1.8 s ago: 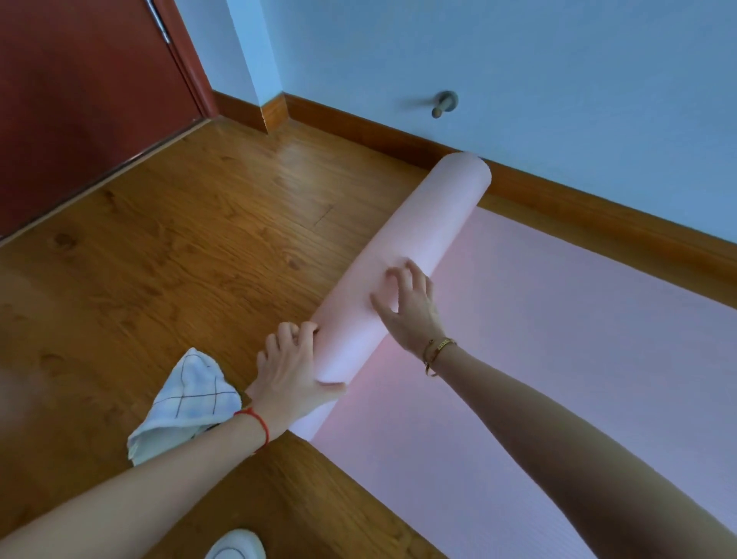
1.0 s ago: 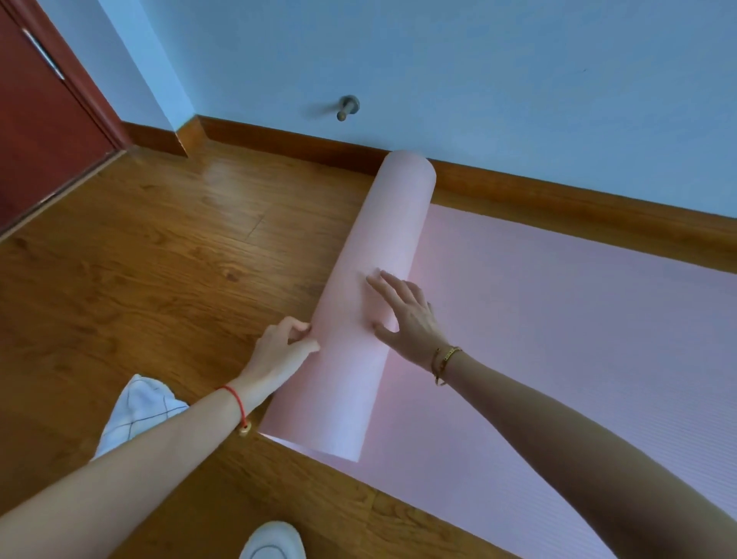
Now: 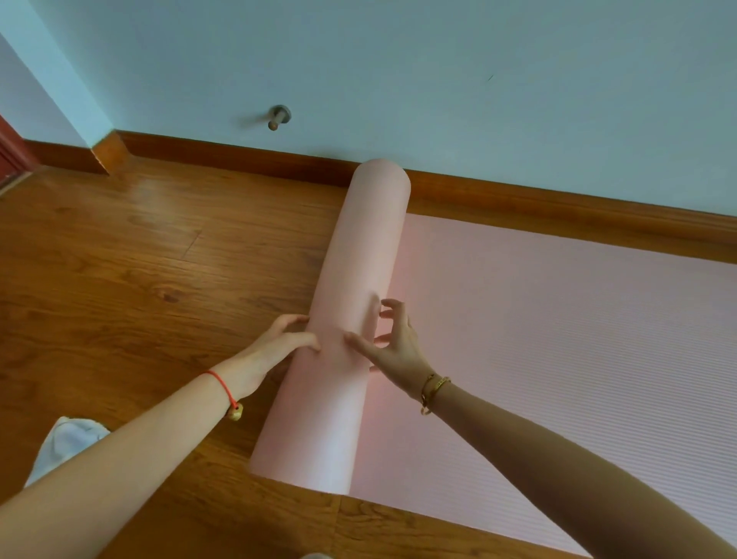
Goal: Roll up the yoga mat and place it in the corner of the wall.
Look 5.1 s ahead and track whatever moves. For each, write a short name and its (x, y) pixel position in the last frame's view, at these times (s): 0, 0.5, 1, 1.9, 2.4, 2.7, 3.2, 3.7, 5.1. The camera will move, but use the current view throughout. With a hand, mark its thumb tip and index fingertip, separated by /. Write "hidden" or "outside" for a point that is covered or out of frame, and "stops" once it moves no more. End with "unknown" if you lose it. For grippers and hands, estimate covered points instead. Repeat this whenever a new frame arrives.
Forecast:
pink yoga mat: (346, 317) (390, 328) (412, 332) (421, 329) (316, 311) (342, 322) (403, 336) (415, 341) (362, 328)
left hand: (322, 347)/(313, 318) (372, 348)/(335, 326) (393, 334)/(384, 339) (402, 304)/(407, 325) (309, 282)/(307, 293) (331, 288)/(318, 306) (371, 298)/(374, 292) (377, 317)/(356, 312) (361, 302)/(353, 315)
right hand: (346, 335)/(380, 303) (397, 325)/(441, 311) (435, 346)/(459, 316) (421, 326)/(438, 316) (326, 320)/(327, 314) (361, 349)/(379, 328) (441, 312)/(441, 326) (447, 343)/(486, 336) (404, 327)/(406, 311)

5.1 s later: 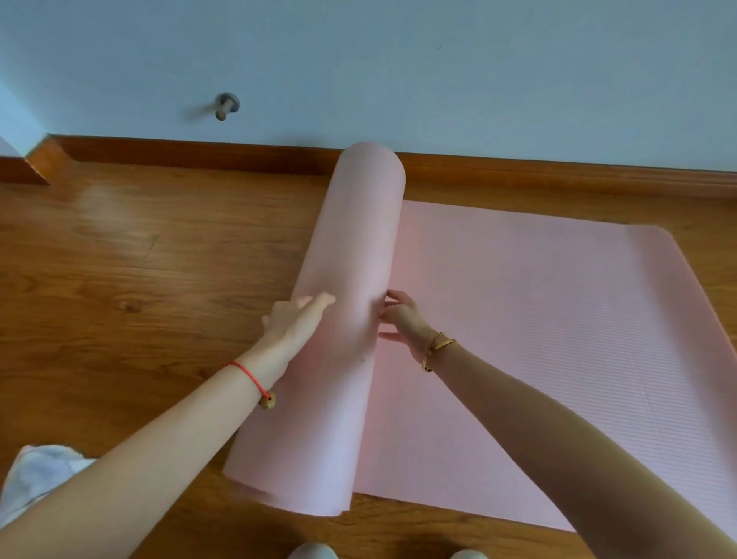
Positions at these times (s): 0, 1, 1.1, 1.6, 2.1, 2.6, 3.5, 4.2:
pink yoga mat: (334, 317) (410, 324) (412, 325) (316, 309) (395, 316) (411, 322) (376, 309) (433, 324)
left hand: (328, 291)/(323, 305) (389, 300)/(386, 316) (388, 297)/(389, 315) (313, 256)/(288, 270) (403, 296)/(405, 288) (373, 287)/(356, 296) (392, 270)/(355, 273) (411, 304)/(366, 281)
right hand: (376, 310)/(377, 295) (443, 299)/(458, 303) (425, 296)/(451, 302) (346, 296)/(342, 304) (438, 280)/(444, 293) (450, 305)/(494, 294) (423, 315)/(415, 307) (492, 288)/(463, 318)

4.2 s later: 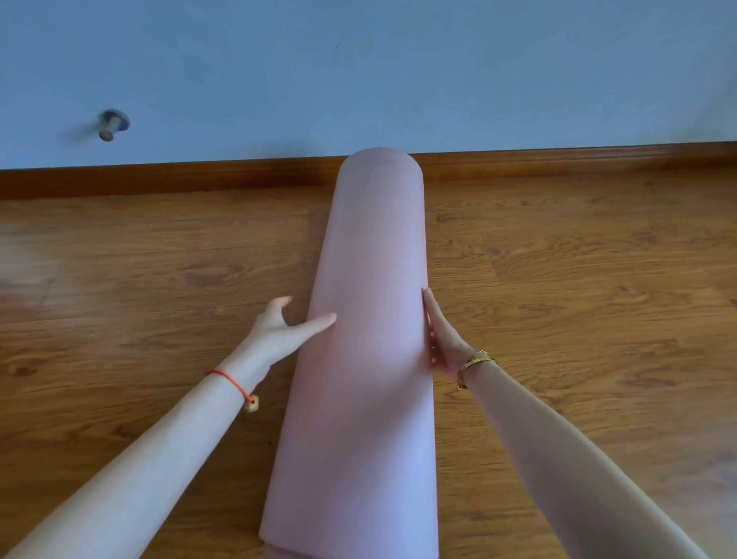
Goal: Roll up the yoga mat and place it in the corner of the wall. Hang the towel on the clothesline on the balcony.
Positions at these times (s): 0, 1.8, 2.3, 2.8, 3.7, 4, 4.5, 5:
pink yoga mat: (366, 334) outside hidden hidden hidden hidden hidden hidden
left hand: (336, 319)/(291, 300) outside unknown
right hand: (418, 288)/(399, 321) outside unknown

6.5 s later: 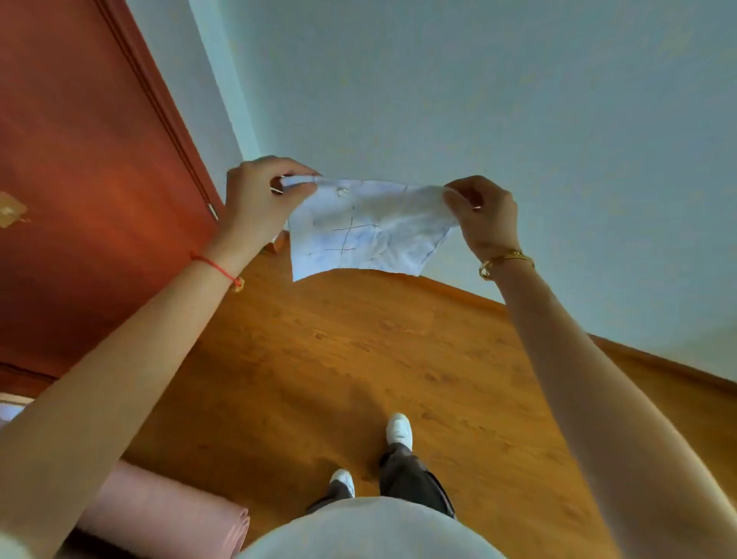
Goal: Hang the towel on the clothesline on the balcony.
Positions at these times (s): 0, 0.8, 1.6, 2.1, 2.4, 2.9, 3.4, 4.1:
white checked towel: (363, 227) outside outside outside hidden hidden hidden hidden
left hand: (312, 184)/(315, 176) outside outside unknown
right hand: (452, 194)/(447, 192) outside unknown

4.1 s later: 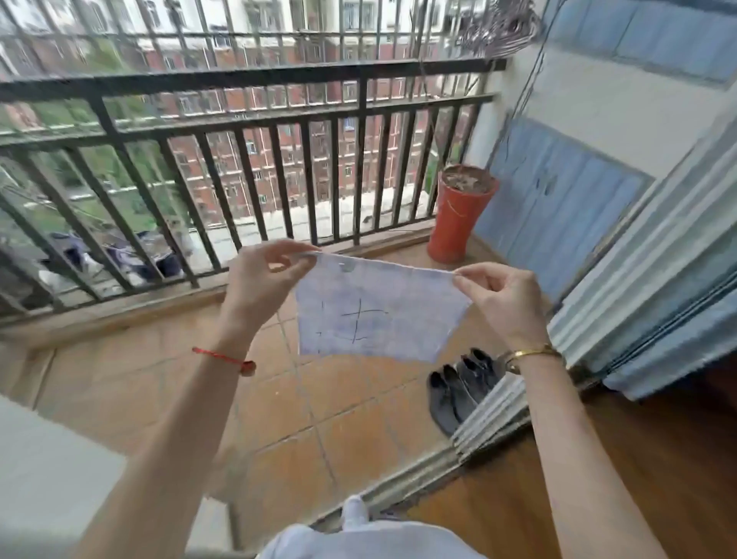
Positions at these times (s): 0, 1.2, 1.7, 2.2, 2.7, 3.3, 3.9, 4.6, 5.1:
white checked towel: (378, 308) (464, 77) outside outside outside outside outside hidden hidden
left hand: (316, 260)/(317, 250) (458, 51)/(459, 48) outside outside outside outside outside (585, 22)/(591, 21) (502, 65)/(504, 67)
right hand: (454, 278)/(453, 278) (522, 77)/(522, 81) outside outside outside outside outside (559, 63)/(567, 63) (430, 115)/(443, 117)

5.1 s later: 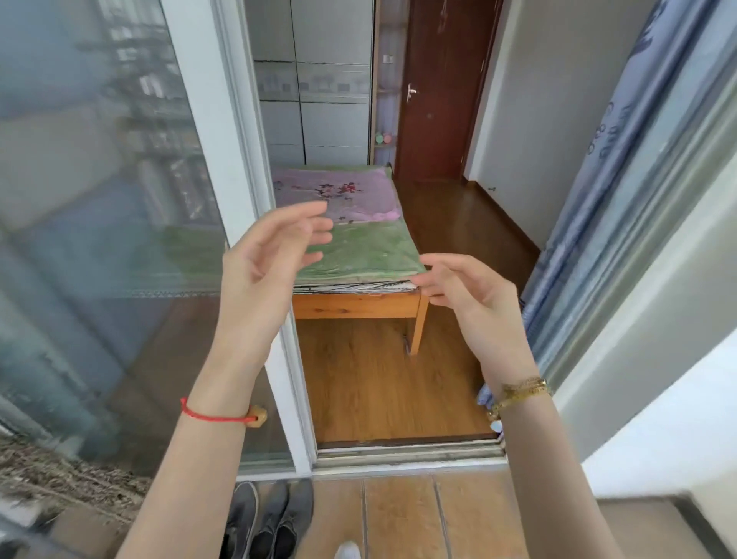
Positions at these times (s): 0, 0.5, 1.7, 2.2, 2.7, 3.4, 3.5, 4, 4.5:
left hand: (305, 221)/(325, 208) (424, 198)/(433, 190) (488, 116)/(490, 115) (470, 112)/(472, 111) (450, 107)/(452, 107) (431, 93)/(433, 93) (430, 93)/(432, 92) (422, 92)/(423, 92) (414, 86)/(415, 87)
right hand: (441, 267)/(423, 259) (520, 246)/(505, 242) (521, 136)/(514, 136) (502, 128)/(497, 129) (490, 117)/(486, 117) (461, 103)/(457, 105) (458, 102)/(455, 103) (446, 100)/(443, 101) (436, 94)/(433, 95)

